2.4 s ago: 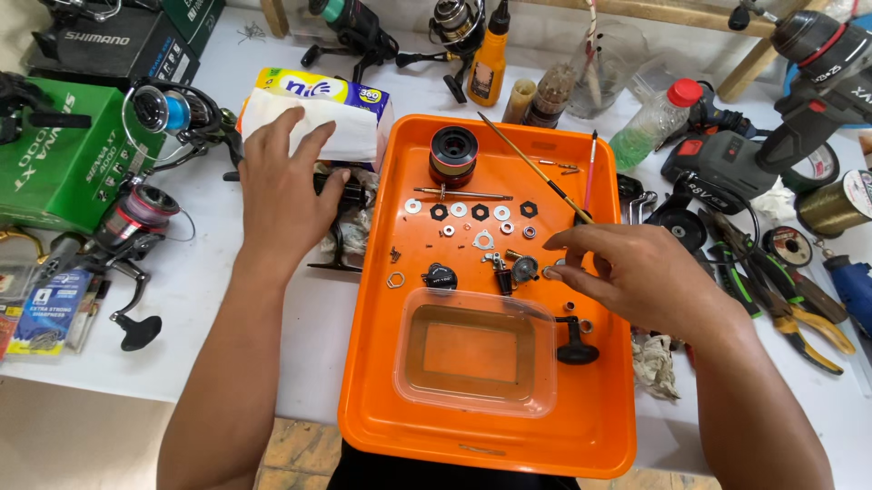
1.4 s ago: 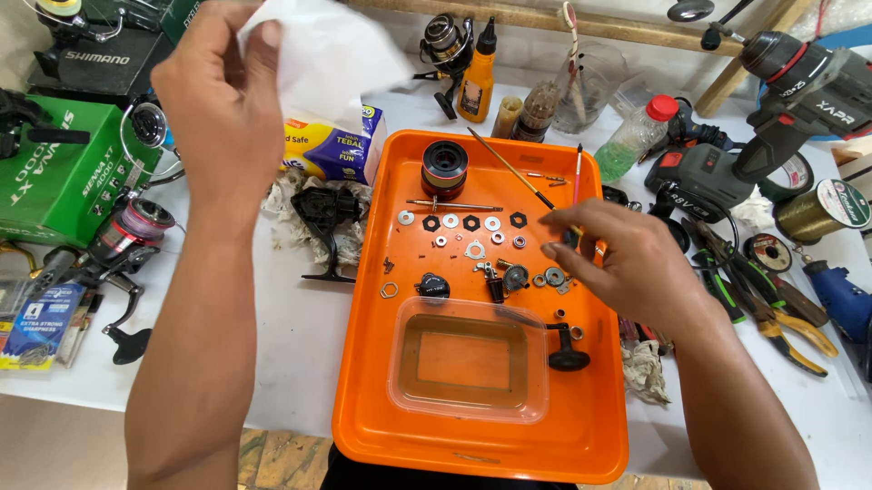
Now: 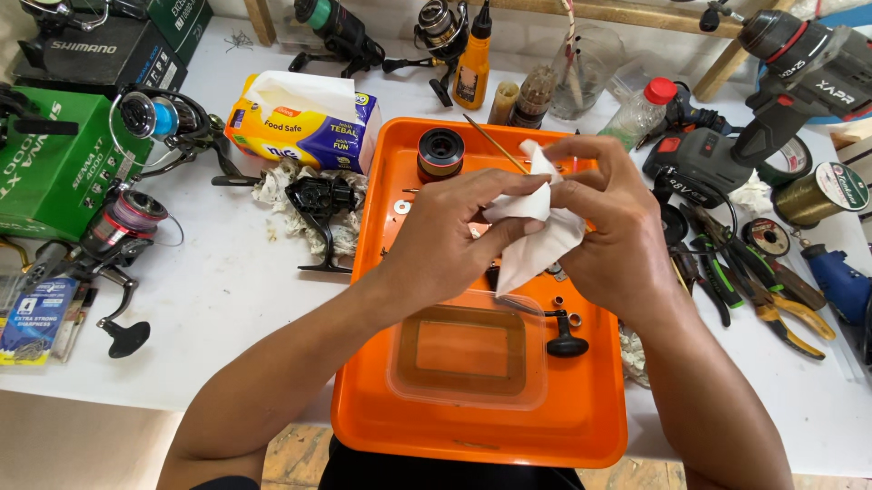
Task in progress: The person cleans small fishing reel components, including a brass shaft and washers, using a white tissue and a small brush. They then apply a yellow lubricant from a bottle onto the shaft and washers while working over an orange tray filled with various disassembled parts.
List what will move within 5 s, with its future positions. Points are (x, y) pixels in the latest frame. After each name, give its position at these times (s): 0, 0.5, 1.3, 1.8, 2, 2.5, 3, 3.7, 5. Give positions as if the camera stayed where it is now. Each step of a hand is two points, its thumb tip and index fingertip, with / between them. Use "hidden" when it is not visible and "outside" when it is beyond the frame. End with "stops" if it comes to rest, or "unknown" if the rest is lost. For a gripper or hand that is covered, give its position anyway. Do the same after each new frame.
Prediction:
white tissue: (534, 225) (530, 221) (511, 176) (507, 235) (506, 247) (515, 212) (528, 202) (577, 148) (528, 164)
left hand: (536, 225)/(545, 180) (527, 209)/(533, 175) (490, 160)/(485, 146) (538, 247)/(539, 224) (542, 257)/(528, 246) (525, 211)/(529, 203) (515, 205)/(520, 196) (476, 147)/(478, 133) (415, 207)/(413, 214)
right hand: (532, 209)/(530, 208) (545, 215)/(537, 212) (539, 214)/(559, 186) (531, 250)/(533, 254) (524, 255)/(524, 260) (547, 218)/(540, 167) (549, 210)/(541, 169) (584, 162)/(596, 158) (542, 212)/(532, 204)

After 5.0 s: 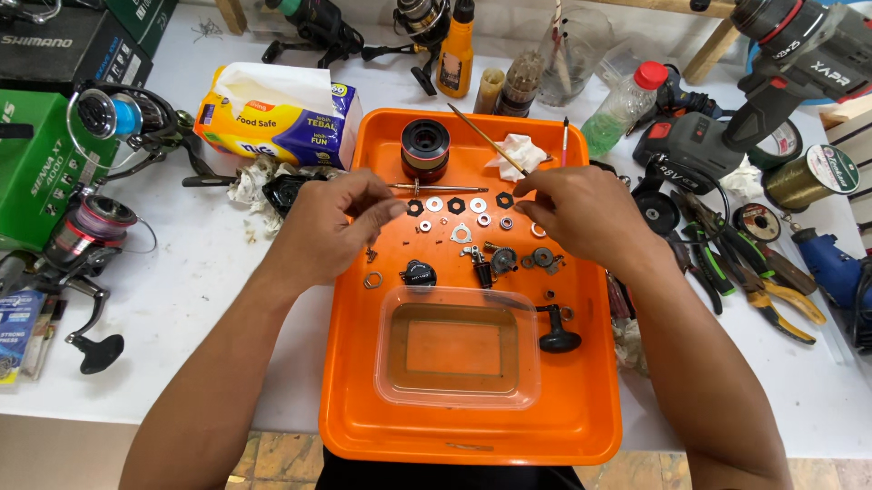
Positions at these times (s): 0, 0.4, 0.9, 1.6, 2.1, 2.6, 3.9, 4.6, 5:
white tissue: (516, 155) (516, 155) (516, 155) (516, 155) (511, 154) (543, 115) (459, 200) (447, 211) (446, 222)
small silver bearing: (484, 220) (484, 220) (463, 218) (430, 213) (424, 208) (427, 207) (443, 234) hidden hidden
left hand: (398, 204)/(396, 212) (406, 215)/(406, 214) (407, 220)/(406, 216) (430, 219)/(431, 214) (420, 208)/(421, 203) (426, 215)/(425, 212) (443, 234)/(440, 228) (424, 215)/(419, 212) (430, 222)/(437, 220)
right hand: (532, 204)/(521, 196) (530, 200)/(529, 195) (491, 216)/(491, 210) (441, 213)/(435, 215) (528, 148)/(543, 137) (560, 119)/(581, 119) (486, 222)/(477, 198) (467, 250)/(454, 236) (450, 234)/(446, 212)

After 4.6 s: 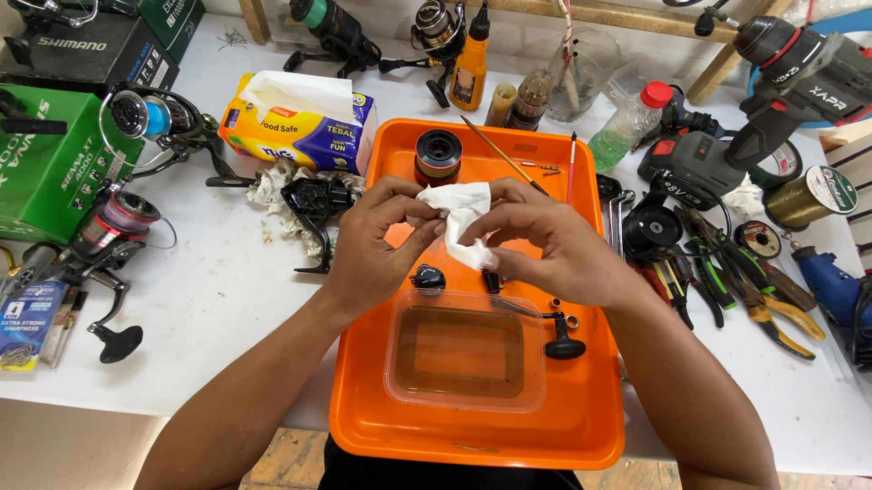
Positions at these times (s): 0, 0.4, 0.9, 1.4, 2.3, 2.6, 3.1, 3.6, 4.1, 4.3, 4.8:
white tissue: (462, 218) (460, 228) (485, 226) (462, 237) (416, 212) (423, 223) (430, 219) (437, 225) (440, 241) (437, 229) (440, 237)
left hand: (440, 221)/(435, 218) (445, 228)/(453, 226) (474, 277)/(473, 210) (476, 260)/(465, 202) (419, 207)/(414, 200) (416, 217)/(433, 201) (432, 218)/(435, 204) (437, 222)/(440, 212) (430, 235)/(442, 224) (433, 228)/(451, 207) (433, 233)/(448, 221)
right hand: (481, 255)/(469, 241) (464, 240)/(460, 219) (500, 211)/(490, 208) (476, 233)/(472, 226) (568, 194)/(556, 170) (585, 191)/(572, 164) (575, 195)/(565, 171) (532, 216)/(519, 194) (518, 225)/(509, 200) (517, 227)/(507, 203) (541, 215)/(531, 190)

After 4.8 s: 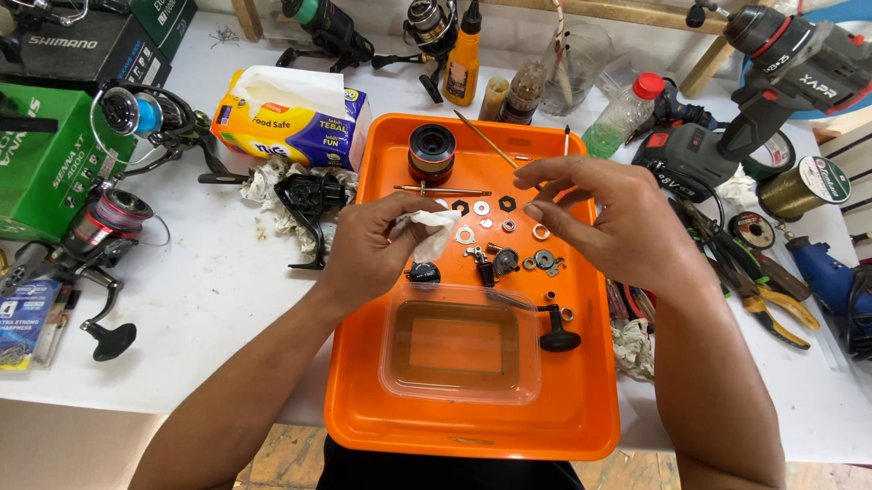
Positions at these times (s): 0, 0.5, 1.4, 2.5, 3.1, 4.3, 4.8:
white tissue: (432, 230) (428, 230) (318, 149) (304, 147) (350, 175) (405, 201) (405, 207)
left hand: (425, 227)/(440, 214) (407, 231)/(440, 212) (325, 138)/(312, 122) (313, 140)/(297, 119) (357, 166)/(351, 151) (401, 198)/(409, 182) (407, 196)/(413, 186)
right hand: (532, 206)/(521, 181) (602, 175)/(594, 144) (567, 192)/(555, 167) (597, 183)/(588, 148) (651, 175)/(649, 135) (620, 165)/(631, 158) (612, 188)/(611, 194)

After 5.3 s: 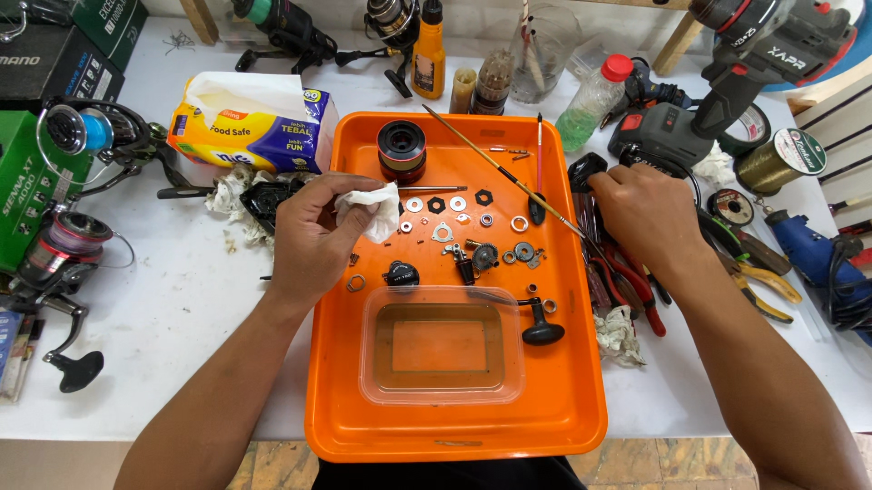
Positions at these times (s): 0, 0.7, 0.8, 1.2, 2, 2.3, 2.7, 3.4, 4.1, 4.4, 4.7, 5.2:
white tissue: (373, 211) (373, 209) (373, 209) (378, 213) (372, 211) (387, 218) (418, 249) (420, 251) (430, 248) (430, 241) (427, 251) (427, 251)
black reel side cover: (586, 171) (594, 146) (588, 148) (548, 149) (504, 168) stops
left hand: (374, 200)/(377, 188) (377, 205)/(381, 188) (379, 204)/(381, 188) (381, 201)/(384, 189) (375, 200)/(381, 185) (390, 209)/(390, 184) (419, 243)/(412, 218) (432, 254)/(423, 205) (432, 251)/(424, 206) (423, 240)/(417, 201) (429, 248)/(422, 212) (432, 253)/(426, 210)
right hand: (603, 183)/(608, 196) (607, 168)/(607, 168) (600, 175)/(600, 168) (566, 162)/(571, 164) (540, 174)/(529, 167) (543, 161)/(536, 147) (456, 250)/(442, 220) (439, 265)/(428, 245) (454, 256)/(458, 219) (450, 250)/(447, 230) (455, 248)/(446, 242) (457, 251)/(450, 230)

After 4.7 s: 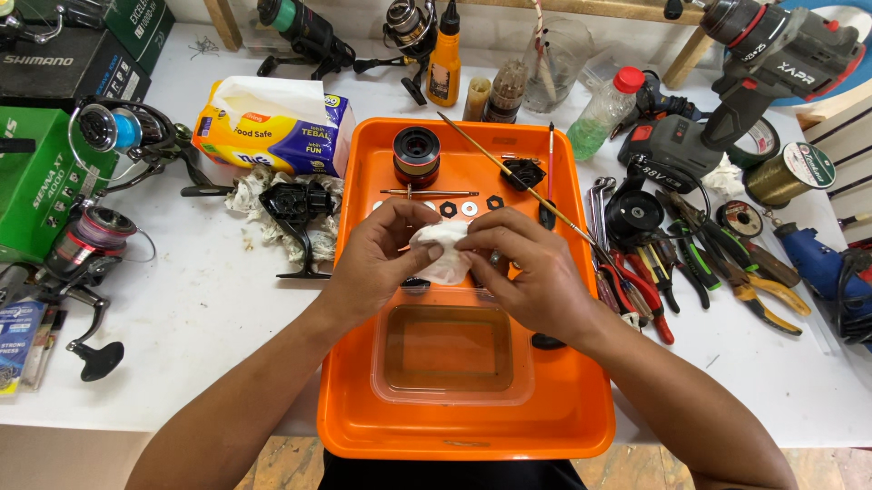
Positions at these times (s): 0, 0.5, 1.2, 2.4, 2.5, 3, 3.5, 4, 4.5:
white tissue: (443, 252) (442, 252) (443, 252) (454, 265) (454, 266) (303, 201) (198, 281) (239, 295) (239, 295)
left hand: (442, 250)/(436, 216) (445, 255)/(441, 214) (432, 238)/(428, 212) (444, 253)/(440, 244) (445, 259)/(442, 250) (294, 177)/(287, 156) (238, 229)/(226, 238) (291, 191)/(284, 172) (465, 245)/(468, 240)
right hand: (469, 250)/(460, 244) (470, 254)/(464, 233) (465, 262)/(469, 238) (466, 260)/(455, 247) (473, 254)/(463, 243) (521, 206)/(521, 201) (512, 202)/(517, 206) (509, 206)/(517, 211) (525, 207)/(522, 196)

